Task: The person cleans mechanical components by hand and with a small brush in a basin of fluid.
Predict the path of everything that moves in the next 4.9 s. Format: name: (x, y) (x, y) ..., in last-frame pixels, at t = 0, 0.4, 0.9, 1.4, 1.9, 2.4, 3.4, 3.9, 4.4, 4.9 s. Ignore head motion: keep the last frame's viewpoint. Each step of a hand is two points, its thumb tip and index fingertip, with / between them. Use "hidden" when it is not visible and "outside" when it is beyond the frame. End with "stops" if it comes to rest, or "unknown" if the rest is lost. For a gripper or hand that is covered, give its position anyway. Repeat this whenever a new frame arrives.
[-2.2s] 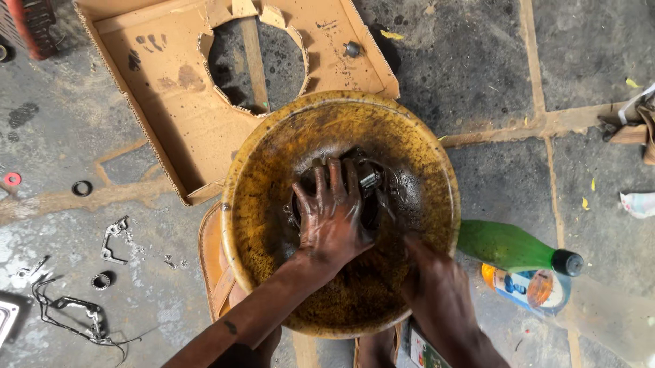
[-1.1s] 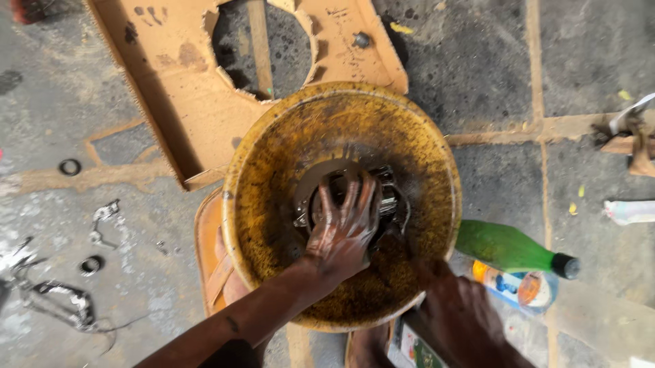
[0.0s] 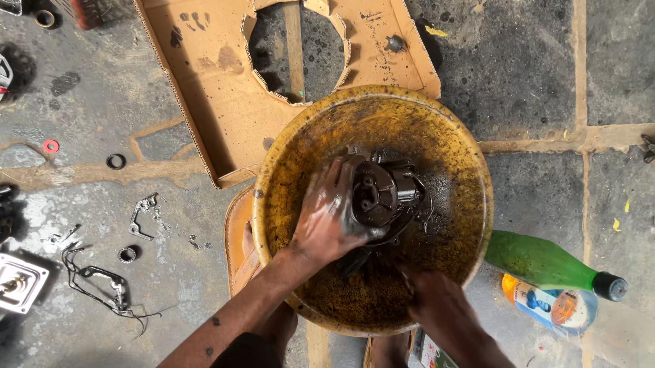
oily metal engine block: (383, 198) (387, 202) (390, 204) (391, 203) (392, 197) (397, 195) (407, 198) (407, 190) (403, 186) (397, 181)
small thin toothbrush: (397, 264) (422, 240) (407, 210) (397, 190) (427, 235) (391, 226) (441, 251) (436, 248) (422, 259) (399, 260)
left hand: (381, 247)/(345, 165) (379, 251)/(367, 160) (387, 245)/(366, 163) (387, 250)/(363, 165) (389, 244)/(365, 159) (393, 234)/(368, 156) (389, 230)/(395, 172) (374, 238)/(390, 155) (387, 233)/(398, 154) (373, 224)/(396, 158)
right hand: (420, 295)/(406, 268) (447, 278)/(439, 258) (425, 254)/(424, 216) (440, 227)/(424, 199) (449, 263)/(435, 240) (424, 274)/(401, 233) (440, 272)/(436, 239) (456, 274)/(454, 256) (439, 275)/(423, 258) (429, 291)/(413, 268)

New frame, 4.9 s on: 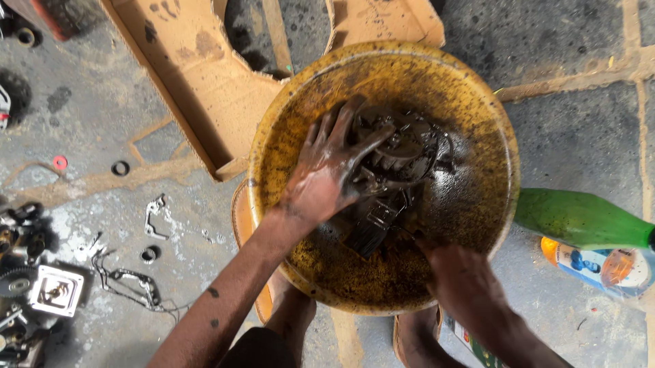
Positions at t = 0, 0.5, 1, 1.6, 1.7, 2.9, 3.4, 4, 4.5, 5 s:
oily metal engine block: (394, 153) (370, 181) (374, 187) (378, 181) (378, 182) (379, 167) (369, 164) (370, 160) (365, 157) (368, 162)
small thin toothbrush: (414, 237) (452, 229) (473, 243) (400, 199) (396, 196) (379, 213) (382, 225) (379, 220) (417, 217) (427, 234)
left hand: (374, 204)/(388, 128) (341, 181)/(325, 136) (340, 191)/(325, 144) (342, 194)/(327, 154) (339, 189)/(325, 147) (328, 178)/(337, 169) (351, 194)/(332, 174) (325, 178)/(333, 172) (337, 173)/(327, 153) (367, 207)/(360, 151)
right hand: (450, 269)/(431, 244) (458, 257)/(438, 229) (505, 286)/(488, 247) (445, 242)/(419, 212) (442, 240)/(417, 211) (401, 262)/(391, 226) (400, 265)/(389, 233) (396, 265)/(384, 224) (443, 267)/(434, 232) (444, 260)/(431, 242)

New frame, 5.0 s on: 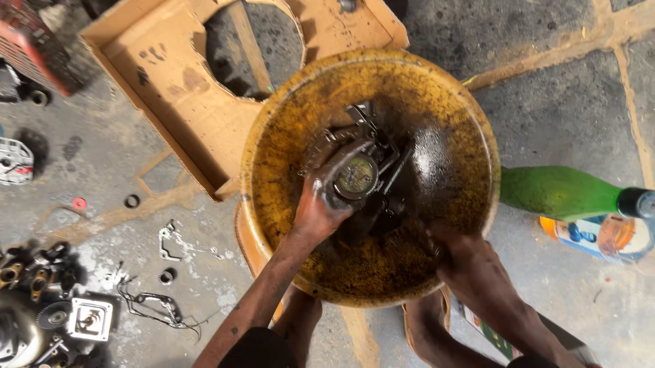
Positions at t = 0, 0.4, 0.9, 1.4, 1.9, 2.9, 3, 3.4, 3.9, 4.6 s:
oily metal engine block: (355, 164) (361, 176) (358, 177) (359, 167) (370, 171) (378, 176) (380, 175) stops
small thin toothbrush: (422, 227) (400, 207) (398, 220) (393, 190) (438, 217) (422, 176) (410, 179) (425, 182) (427, 195) (392, 244)
left hand: (360, 206)/(344, 154) (363, 212)/(329, 172) (369, 213)/(334, 165) (325, 176)/(330, 169) (339, 173)/(345, 149) (370, 210)/(379, 150) (370, 206)/(381, 149) (370, 206)/(383, 146) (369, 194)/(384, 146) (372, 193)/(385, 145)
right hand: (441, 251)/(427, 234) (421, 250)/(406, 219) (406, 252)/(400, 223) (409, 229)/(398, 213) (464, 246)/(445, 224) (449, 203)/(433, 179) (450, 198)/(424, 179) (438, 207)/(437, 190) (469, 231)/(439, 197) (424, 264)/(408, 248)

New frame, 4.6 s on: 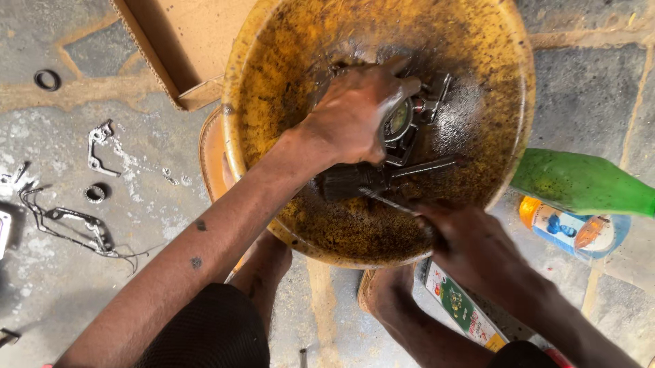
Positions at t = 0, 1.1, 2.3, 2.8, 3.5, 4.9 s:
oily metal engine block: (399, 114) (398, 112) (386, 111) (389, 106) (394, 99) (368, 136)
small thin toothbrush: (394, 204) (417, 125) (387, 208) (443, 171) (447, 185) (395, 199)
left hand: (380, 141)/(414, 82) (372, 147)/(415, 79) (371, 134)/(426, 70) (389, 118)/(428, 32) (402, 97)/(387, 22) (351, 114)/(343, 84)
right hand: (428, 232)/(412, 211) (422, 160)/(427, 137) (425, 208)/(400, 191) (466, 203)/(458, 200) (469, 226)/(458, 193) (399, 224)/(387, 190)

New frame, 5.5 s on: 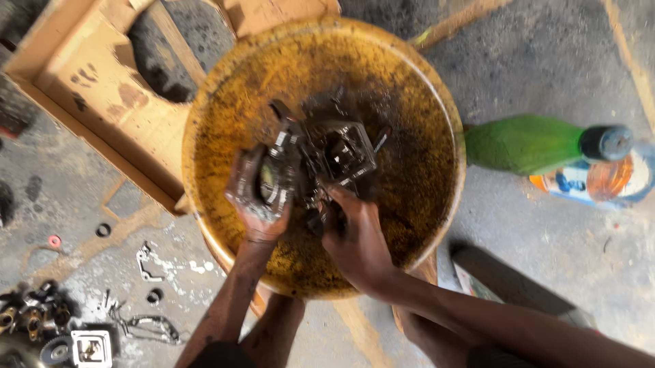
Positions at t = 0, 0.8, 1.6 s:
oily metal engine block: (312, 164) (310, 160) (323, 152)
small thin toothbrush: (323, 192) (344, 224) (375, 198)
left hand: (282, 169)/(259, 149) (288, 164)/(265, 144) (312, 164)/(283, 128)
right hand: (338, 229)/(321, 195) (354, 249)/(334, 214) (414, 248)/(388, 204)

